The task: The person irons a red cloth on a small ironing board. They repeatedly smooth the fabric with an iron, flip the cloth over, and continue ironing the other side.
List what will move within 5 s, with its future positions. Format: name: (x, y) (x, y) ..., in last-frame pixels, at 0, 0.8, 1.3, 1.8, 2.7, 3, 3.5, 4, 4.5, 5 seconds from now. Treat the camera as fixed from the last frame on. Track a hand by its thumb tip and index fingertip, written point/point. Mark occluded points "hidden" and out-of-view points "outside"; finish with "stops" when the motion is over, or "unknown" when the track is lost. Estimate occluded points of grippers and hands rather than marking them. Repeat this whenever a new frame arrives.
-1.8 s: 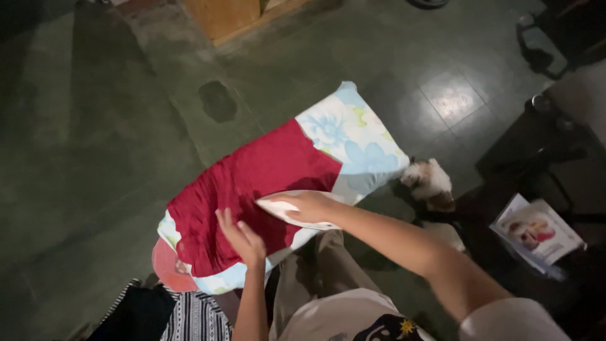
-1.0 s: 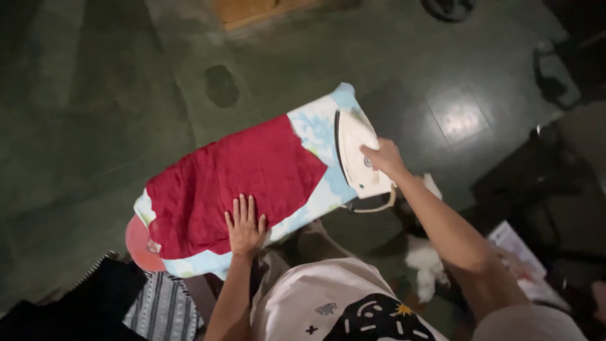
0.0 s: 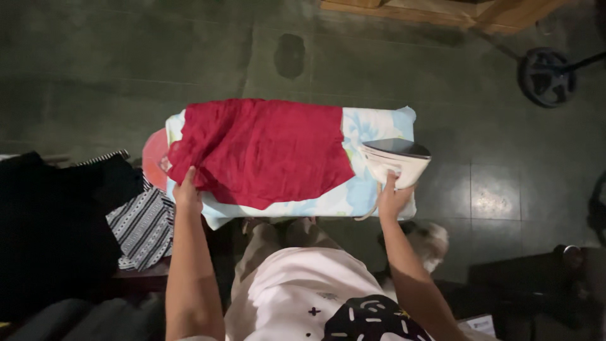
white clothes iron: (395, 162) (401, 145) (401, 145) (401, 145) (385, 121) (338, 151) (317, 123) (305, 156) (305, 145) (291, 156)
red cloth: (260, 152) (273, 136) (268, 111) (267, 149) stops
left hand: (193, 167)/(189, 170) (192, 140)/(199, 131) (145, 105)/(161, 84) (168, 219)/(161, 212) (283, 171)/(273, 147) (274, 167)/(266, 144) (270, 167)/(263, 145) (268, 163)/(262, 140) (266, 161)/(260, 139) (261, 158)/(258, 139)
right hand: (392, 175)/(399, 175) (345, 158)/(348, 159) (388, 128)/(386, 110) (357, 228)/(369, 224) (381, 150)/(397, 148) (339, 164)/(350, 148) (320, 127)/(332, 111) (314, 171)/(325, 153) (319, 153)/(334, 139) (300, 161)/(312, 151)

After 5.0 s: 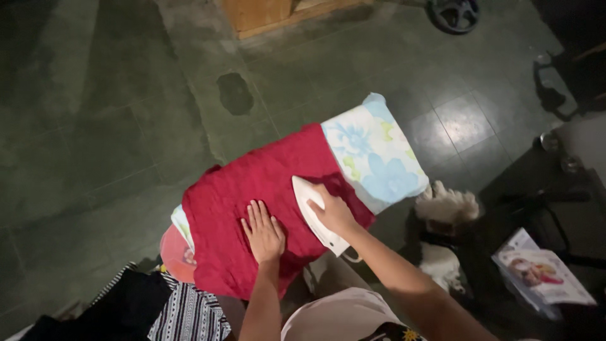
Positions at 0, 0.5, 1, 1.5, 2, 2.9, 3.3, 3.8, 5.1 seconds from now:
white clothes iron: (319, 216) (304, 220) (304, 222) (305, 227) (293, 240) (286, 250) (325, 207) (310, 189) (333, 195)
red cloth: (270, 201) (270, 201) (270, 201) (270, 201) (270, 201) (270, 220) (278, 213) stops
left hand: (272, 217)/(259, 201) (268, 222)/(254, 205) (244, 230)/(233, 216) (245, 238)/(235, 220) (231, 239)/(227, 225) (215, 273)/(211, 259) (273, 226)/(265, 210) (286, 220)/(271, 204) (284, 216)/(270, 200)
right hand: (310, 201)/(315, 186) (294, 210)/(296, 190) (292, 207)/(290, 190) (292, 208)/(294, 189) (284, 223)/(280, 204) (279, 250)/(263, 235) (314, 187)/(317, 171) (297, 172)/(301, 159) (322, 178)/(327, 163)

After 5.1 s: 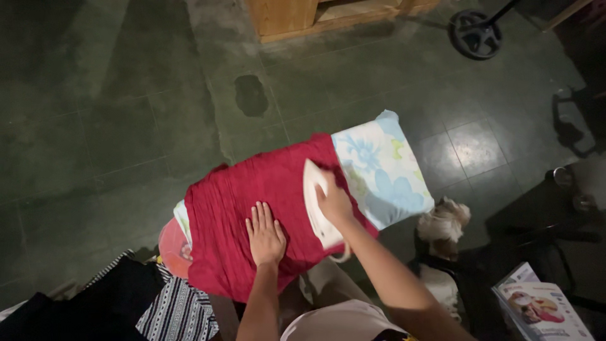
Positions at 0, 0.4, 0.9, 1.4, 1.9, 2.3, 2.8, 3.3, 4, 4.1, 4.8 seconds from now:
white clothes iron: (323, 206) (322, 189) (327, 192) (326, 182) (330, 187) (337, 196) (319, 204) (304, 212) (299, 198) (305, 207) (289, 223)
left hand: (275, 221)/(263, 203) (275, 224)/(263, 207) (274, 223)/(261, 206) (272, 225)/(260, 207) (272, 226)/(260, 208) (271, 225)/(259, 207) (273, 232)/(261, 214) (272, 236)/(254, 220) (219, 229)/(197, 224) (218, 225)/(195, 222) (214, 250)/(208, 257)
right hand: (316, 187)/(323, 173) (317, 170)/(325, 158) (325, 171)/(335, 158) (323, 161)/(333, 149) (326, 165)/(335, 153) (334, 174)/(343, 164) (312, 186)/(320, 167) (293, 198)/(298, 181) (286, 185)/(288, 169) (292, 195)/(294, 178) (277, 218)/(270, 200)

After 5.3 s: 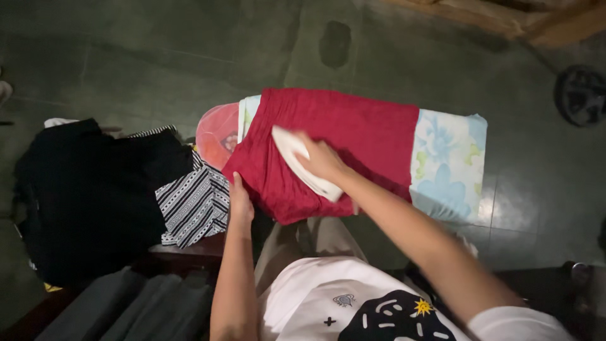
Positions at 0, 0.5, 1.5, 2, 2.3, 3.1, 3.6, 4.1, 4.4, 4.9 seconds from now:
white clothes iron: (306, 164) (284, 152) (284, 162) (300, 158) (320, 179) (331, 153) (346, 169) (352, 175) (354, 169) (368, 165)
red cloth: (324, 150) (327, 148) (334, 148) (335, 155) (333, 156) (339, 152) stops
left hand: (235, 174)/(237, 170) (223, 171)/(236, 163) (211, 174)/(234, 161) (213, 176)/(236, 164) (224, 172)/(239, 161) (286, 159)/(282, 148) (308, 170)/(302, 149) stops
right hand: (296, 154)/(295, 134) (274, 137)/(282, 117) (265, 149)/(263, 127) (282, 137)/(280, 113) (308, 165)/(313, 143) (328, 133)/(338, 120) (343, 150)/(354, 136) (350, 157)/(362, 145) (354, 151)/(367, 141) (372, 143)/(386, 134)

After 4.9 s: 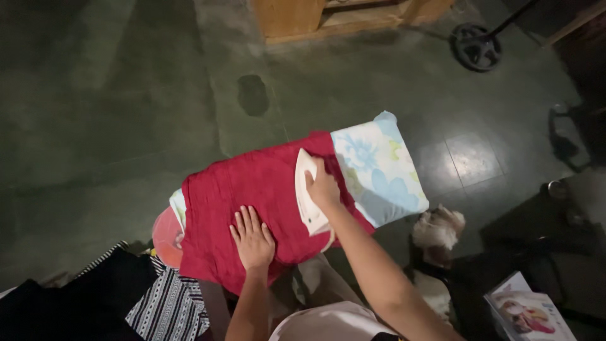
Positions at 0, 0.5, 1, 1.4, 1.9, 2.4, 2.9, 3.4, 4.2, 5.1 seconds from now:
white clothes iron: (313, 193) (323, 191) (329, 190) (332, 195) (351, 206) (326, 190) (311, 177) (319, 229) (312, 235) (375, 224)
left hand: (264, 224)/(250, 207) (263, 224)/(248, 207) (261, 224)/(246, 207) (261, 224)/(247, 207) (261, 224)/(246, 206) (260, 229)/(246, 211) (259, 225)/(244, 208) (257, 235)/(238, 220) (254, 235)/(234, 222) (290, 233)/(273, 211)
right hand: (308, 173)/(315, 160) (316, 169)/(325, 157) (323, 167)/(334, 154) (325, 174)/(333, 160) (345, 189)/(352, 177) (321, 177)/(323, 162) (305, 159)/(311, 145) (312, 224)/(309, 205) (304, 226)/(298, 206) (357, 200)/(367, 184)

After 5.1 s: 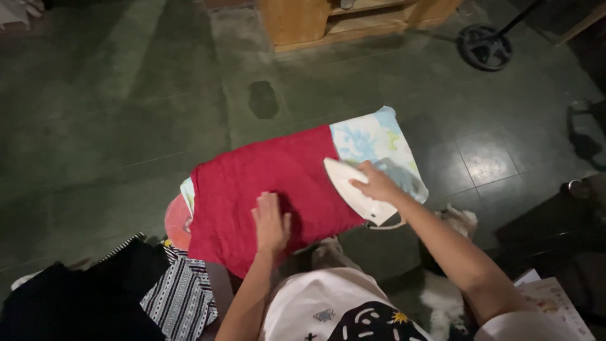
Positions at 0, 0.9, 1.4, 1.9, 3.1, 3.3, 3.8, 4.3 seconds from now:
white clothes iron: (360, 191) (389, 156) (401, 155) stops
red cloth: (271, 196) (271, 196) (271, 196) (271, 196) (288, 198) (288, 197) (303, 185) (300, 184)
left hand: (288, 214)/(272, 194) (316, 238)/(296, 216) (308, 234)/(291, 215) (221, 219)/(199, 205) (216, 213)/(209, 216) (217, 205)/(220, 208) (229, 185)/(229, 177) (231, 156)/(230, 136)
right hand: (350, 181)/(360, 167) (381, 167)/(381, 167) (386, 191)/(398, 181) (331, 227)/(328, 221) (310, 233)/(309, 226) (292, 227)/(295, 216) (254, 184)/(252, 173) (282, 153)/(283, 150)

